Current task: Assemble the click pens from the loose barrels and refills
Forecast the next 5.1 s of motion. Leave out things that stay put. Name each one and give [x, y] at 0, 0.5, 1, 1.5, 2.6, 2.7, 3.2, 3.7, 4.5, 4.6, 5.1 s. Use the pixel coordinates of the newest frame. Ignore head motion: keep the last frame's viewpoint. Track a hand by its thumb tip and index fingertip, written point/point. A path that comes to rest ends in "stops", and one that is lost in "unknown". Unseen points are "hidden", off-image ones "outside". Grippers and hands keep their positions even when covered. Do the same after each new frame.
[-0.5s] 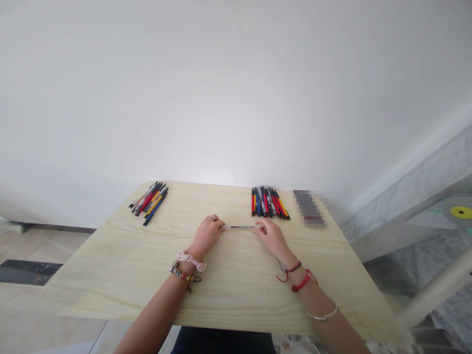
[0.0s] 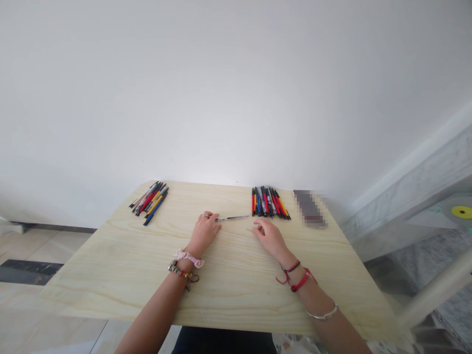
clear pen barrel with clicker: [221, 219] [231, 225] [241, 231] [245, 238] [231, 227] [233, 229] [216, 217] [214, 221] [206, 217] [208, 220] [213, 215]
clear pen tip section: [243, 216] [252, 221] [259, 224] [262, 228] [254, 221] [253, 225] [271, 213] [261, 214] [256, 220] [257, 221] [254, 223]
black ink refill: [233, 217] [242, 222] [252, 226] [254, 232] [242, 224] [244, 227] [255, 213] [239, 217] [225, 213] [228, 218] [230, 220]
left hand: [219, 224]/[220, 215] [228, 227]/[229, 225] [241, 231]/[244, 234] [244, 235]/[244, 245] [230, 227]/[232, 232] [230, 228]/[232, 232] [218, 217]/[222, 209] [226, 218]/[225, 222] [214, 213]/[215, 214] [216, 216]/[217, 217] [219, 218]/[223, 215]
right hand: [255, 228]/[253, 225] [257, 219]/[261, 233] [266, 212]/[272, 227] [269, 215]/[273, 229] [260, 222]/[258, 219] [260, 221]/[259, 221] [273, 212]/[273, 211] [268, 214]/[269, 212] [260, 222]/[261, 221] [259, 223]/[260, 222] [258, 226]/[258, 224]

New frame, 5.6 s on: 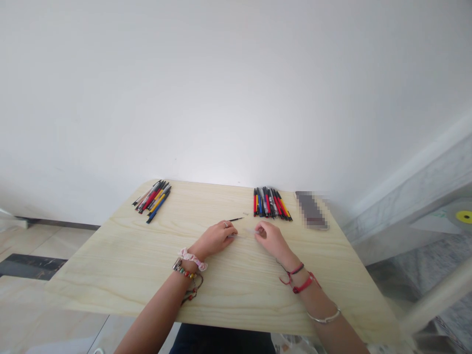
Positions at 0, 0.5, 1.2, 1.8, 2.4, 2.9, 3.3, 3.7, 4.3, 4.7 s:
black ink refill: [234, 219] [234, 219] [234, 219] [228, 209] [236, 213] [237, 213] [238, 212] [239, 213] [240, 213] [236, 216]
left hand: [233, 237]/[238, 236] [219, 216]/[221, 215] [218, 220]/[219, 219] [214, 214]/[218, 212] [222, 215]/[226, 218] [224, 215]/[228, 218] [225, 215]/[229, 218] [225, 215]/[229, 218] [228, 218]/[231, 220] [222, 217]/[226, 219]
right hand: [258, 234]/[256, 233] [256, 234]/[253, 228] [261, 226]/[258, 225] [247, 212]/[246, 212] [255, 204]/[256, 202] [254, 206]/[255, 206] [256, 205]/[257, 206] [255, 207]/[256, 207] [249, 228]/[248, 225] [260, 223]/[260, 227]

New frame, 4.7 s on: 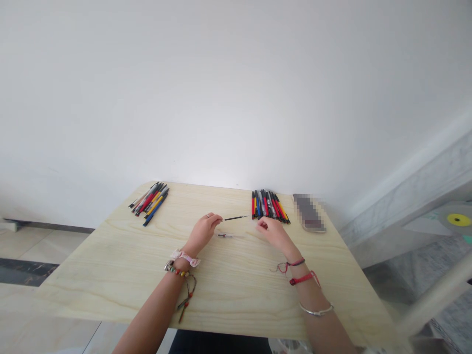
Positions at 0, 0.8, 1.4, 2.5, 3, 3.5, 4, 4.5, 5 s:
clear pen barrel with clicker: [227, 236] [227, 236] [227, 236] [228, 231] [225, 219] [229, 224] stops
clear pen tip section: [254, 230] [258, 218] [249, 224] [259, 218] [259, 219] [253, 222] [253, 226] [251, 223] [250, 222]
black ink refill: [234, 218] [237, 222] [239, 225] [250, 215] [250, 218] [241, 222] [243, 227] [240, 225] [240, 223]
right hand: [258, 226]/[258, 230] [263, 217]/[261, 218] [251, 223]/[249, 223] [261, 218]/[261, 215] [261, 219]/[261, 217] [255, 223]/[255, 219] [256, 218]/[257, 219] [258, 219]/[259, 225] [254, 222]/[253, 221]

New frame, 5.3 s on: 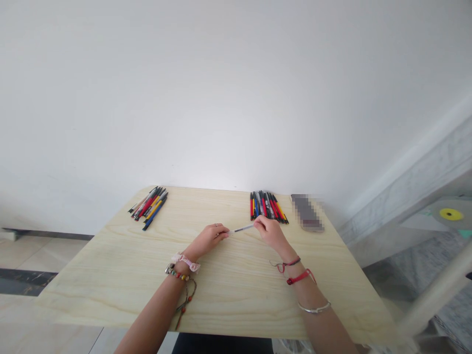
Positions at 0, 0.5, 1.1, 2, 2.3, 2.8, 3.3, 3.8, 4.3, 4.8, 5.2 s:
clear pen barrel with clicker: [231, 233] [231, 222] [231, 227] [230, 226] [231, 227] [274, 208] [273, 210] hidden hidden hidden hidden
clear pen tip section: [249, 227] [244, 208] [227, 208] [227, 208] [225, 206] [270, 194] [269, 197] hidden hidden hidden hidden
black ink refill: [240, 229] [237, 215] [229, 216] [229, 216] [227, 215] hidden hidden hidden hidden hidden hidden
blue pen barrel: [150, 222] [150, 222] [150, 222] [150, 222] [150, 222] [150, 222] [154, 214] [185, 207] [239, 227] [232, 232] [228, 232]
black pen tip section: [164, 202] [164, 202] [164, 202] [164, 202] [164, 202] [164, 202] [163, 201] [196, 195] [251, 221] [246, 228] [245, 229]
left hand: [228, 233]/[231, 235] [229, 226]/[230, 226] [233, 230]/[233, 231] [233, 228]/[233, 231] [234, 226]/[234, 227] [208, 215]/[209, 211] [163, 216]/[156, 213] [181, 213]/[184, 211] [234, 231]/[238, 228] [226, 234]/[230, 230] [226, 233]/[227, 226]
right hand: [255, 222]/[254, 227] [252, 219]/[252, 217] [231, 240]/[228, 237] [232, 240]/[229, 238] [233, 236]/[233, 233] [276, 212]/[273, 212] [275, 214]/[273, 214] [258, 217]/[255, 220] [254, 214]/[255, 228] [254, 225]/[259, 233] [252, 226]/[254, 230]

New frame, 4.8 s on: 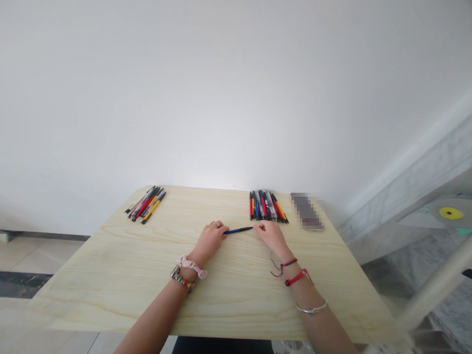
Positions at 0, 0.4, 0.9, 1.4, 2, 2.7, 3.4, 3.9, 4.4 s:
blue pen barrel: [232, 232] [228, 232] [231, 232] [236, 232] [238, 240] [228, 243] stops
left hand: [225, 234]/[230, 230] [226, 233]/[227, 226] [228, 234]/[229, 231] [231, 233]/[232, 233] [236, 242]/[239, 243] [235, 239]/[236, 245] [235, 238]/[235, 246] stops
right hand: [254, 224]/[258, 233] [252, 225]/[254, 229] [252, 224]/[256, 234] [251, 219]/[254, 234] [252, 219]/[259, 234] [251, 218]/[253, 228] [250, 221]/[254, 228] [252, 220]/[252, 225] [250, 223]/[252, 228]

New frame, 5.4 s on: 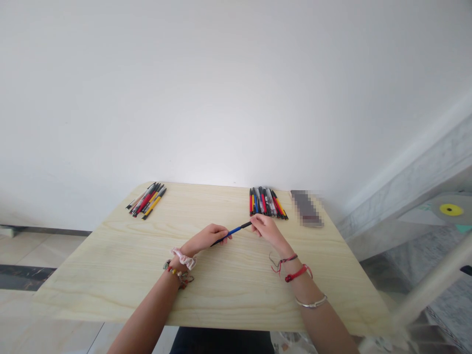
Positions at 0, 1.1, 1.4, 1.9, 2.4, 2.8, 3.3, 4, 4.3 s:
blue pen barrel: [226, 235] [217, 226] [216, 228] [210, 224] [214, 226] [209, 222] [207, 223] [209, 219] [211, 219]
black pen tip section: [246, 225] [251, 215] [249, 218] [266, 211] [248, 223] [255, 216] [251, 217] [236, 234] [245, 221]
thin dark ink refill: hidden [237, 218] [235, 222] [232, 215] [235, 219] [231, 213] [228, 213] [229, 221] [229, 221]
small metal spring: hidden hidden hidden hidden [249, 216] [257, 210] [236, 228] stops
left hand: [231, 230]/[232, 240] [225, 222]/[226, 225] [225, 224]/[223, 227] [220, 219]/[218, 223] [222, 222]/[220, 226] [219, 219]/[217, 222] [216, 218]/[214, 222] [215, 224]/[216, 226] [215, 225]/[216, 227]
right hand: [250, 218]/[250, 220] [256, 213]/[257, 213] [255, 213]/[256, 213] [268, 206]/[269, 206] [250, 215]/[250, 220] [257, 211]/[257, 212] [252, 214]/[251, 214] [232, 235]/[228, 235] [247, 223]/[242, 222]

